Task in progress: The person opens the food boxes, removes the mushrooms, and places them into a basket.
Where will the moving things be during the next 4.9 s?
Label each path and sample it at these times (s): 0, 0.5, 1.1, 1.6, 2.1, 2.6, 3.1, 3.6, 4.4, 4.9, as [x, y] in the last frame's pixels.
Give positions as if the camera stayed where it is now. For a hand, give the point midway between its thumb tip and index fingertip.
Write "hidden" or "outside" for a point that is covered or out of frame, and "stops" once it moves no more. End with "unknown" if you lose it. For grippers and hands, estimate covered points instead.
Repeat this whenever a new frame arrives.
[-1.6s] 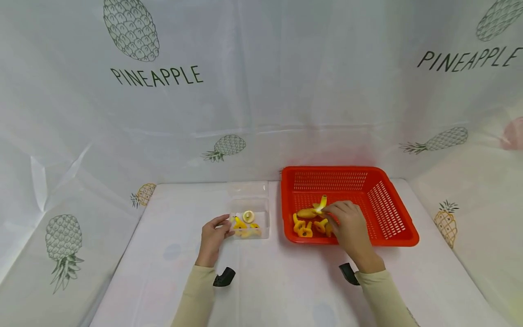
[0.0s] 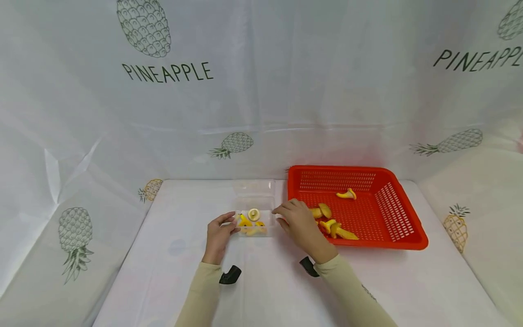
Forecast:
yellow toy chanterelle mushroom: [254, 214] [254, 214] [251, 216] [252, 216] [274, 210] [310, 212] [338, 215] [351, 220] [360, 222] [360, 222]
right hand: [277, 220] [256, 217] [251, 217] [253, 211] [277, 204] [318, 206] [349, 209] [360, 213] [326, 217] [277, 220]

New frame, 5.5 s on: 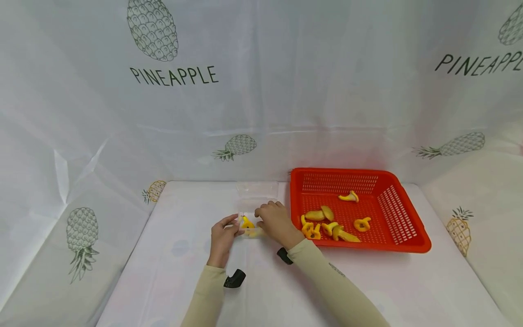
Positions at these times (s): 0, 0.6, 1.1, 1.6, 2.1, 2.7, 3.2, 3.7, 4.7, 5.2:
yellow toy mushroom with a pale cap: hidden hidden hidden hidden [259, 219] [271, 214] [306, 209] [347, 205] stops
right hand: [257, 224] [258, 227] [260, 223] [261, 224] [260, 215] [275, 215] [314, 210] [357, 206] [285, 219] [255, 220]

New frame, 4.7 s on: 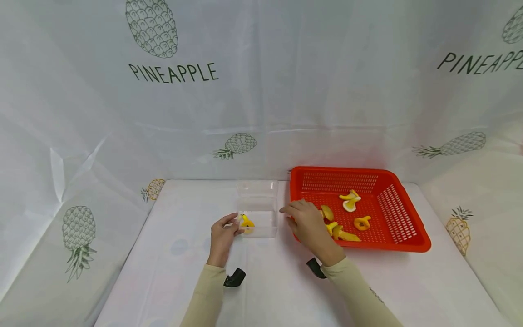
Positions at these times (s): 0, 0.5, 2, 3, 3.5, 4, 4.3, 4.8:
yellow toy chanterelle mushroom: [248, 223] [248, 223] [249, 217] [310, 203] [342, 207] [355, 210] [358, 212] [356, 216]
right hand: [285, 219] [255, 219] [250, 220] [316, 212] [349, 217] [362, 221] [365, 223] [364, 226]

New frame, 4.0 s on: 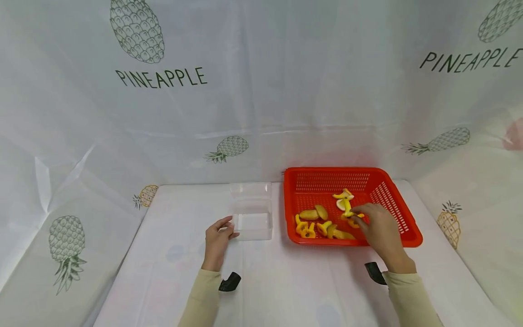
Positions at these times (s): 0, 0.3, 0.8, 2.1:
yellow toy chanterelle mushroom: [347, 209] [350, 211] [349, 214] [345, 221]
right hand: [355, 219] [358, 221] [357, 224] [366, 227]

